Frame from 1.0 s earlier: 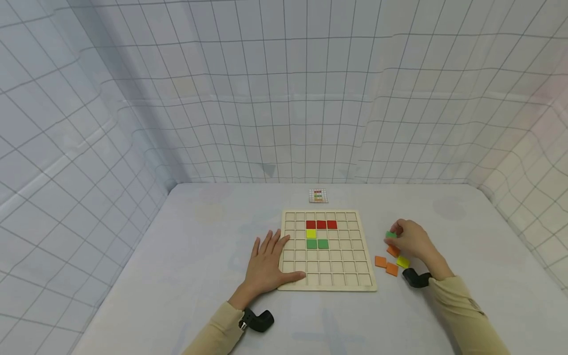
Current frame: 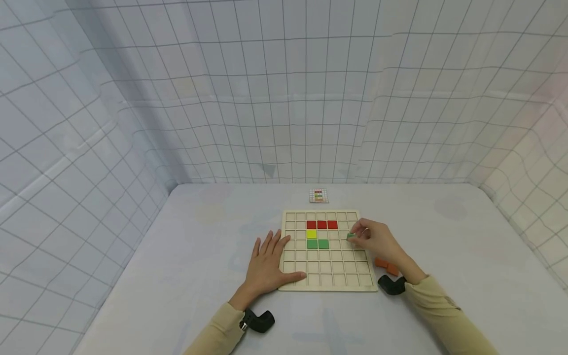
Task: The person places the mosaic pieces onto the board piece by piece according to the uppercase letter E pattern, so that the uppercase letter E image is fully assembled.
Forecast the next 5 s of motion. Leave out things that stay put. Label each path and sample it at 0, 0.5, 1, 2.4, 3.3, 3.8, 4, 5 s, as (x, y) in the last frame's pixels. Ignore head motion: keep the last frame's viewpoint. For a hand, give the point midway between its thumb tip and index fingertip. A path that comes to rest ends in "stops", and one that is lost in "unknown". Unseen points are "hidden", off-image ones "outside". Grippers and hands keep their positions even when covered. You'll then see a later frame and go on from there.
green square tile: (351, 236) (335, 243) stops
yellow square tile: (404, 262) (404, 262) (404, 262) hidden (410, 259) (407, 258) (392, 248) (313, 255)
right hand: (342, 238) (328, 242) (329, 242) (376, 252) (395, 261) (393, 260) (379, 251) (307, 255)

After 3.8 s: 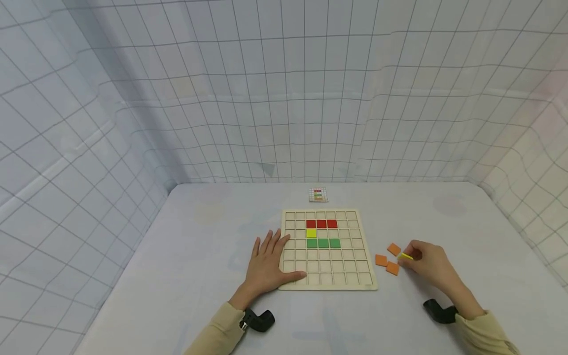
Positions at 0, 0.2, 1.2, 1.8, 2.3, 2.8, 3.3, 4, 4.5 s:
yellow square tile: (406, 256) (391, 247) (313, 254) stops
right hand: (392, 259) (378, 250) (306, 254) (306, 253) (306, 256) (316, 260) (368, 255) (370, 261) (368, 253)

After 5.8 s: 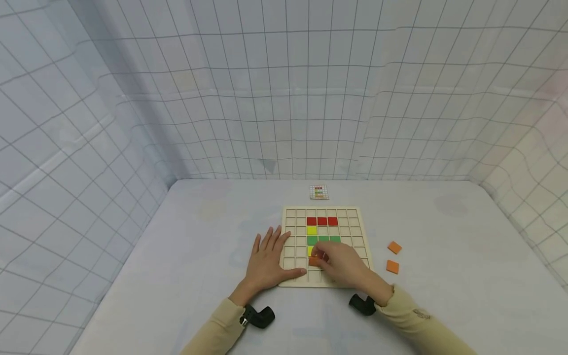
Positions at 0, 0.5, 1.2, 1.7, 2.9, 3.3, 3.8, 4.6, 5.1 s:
orange square tile: (392, 266) (392, 266) (392, 266) (392, 266) (392, 267) (387, 265) (384, 262) (349, 255) (326, 262)
right hand: (305, 260) (306, 262) (307, 266) (327, 266) (384, 270) (379, 267) (374, 263) (340, 257) (319, 262)

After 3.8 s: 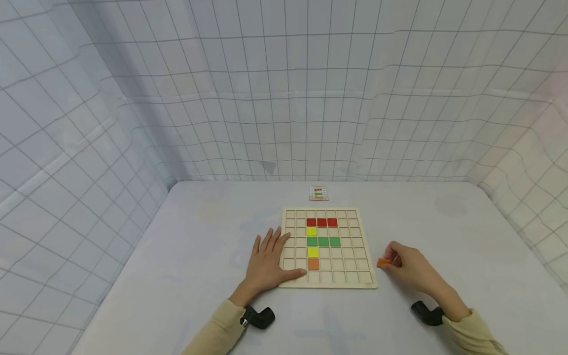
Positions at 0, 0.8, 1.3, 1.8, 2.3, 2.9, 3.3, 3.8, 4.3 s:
orange square tile: (383, 262) (349, 255) (326, 262) stops
right hand: (374, 263) (340, 258) (319, 262) (318, 263) (320, 264) (351, 251) (378, 247) (379, 253) (372, 252)

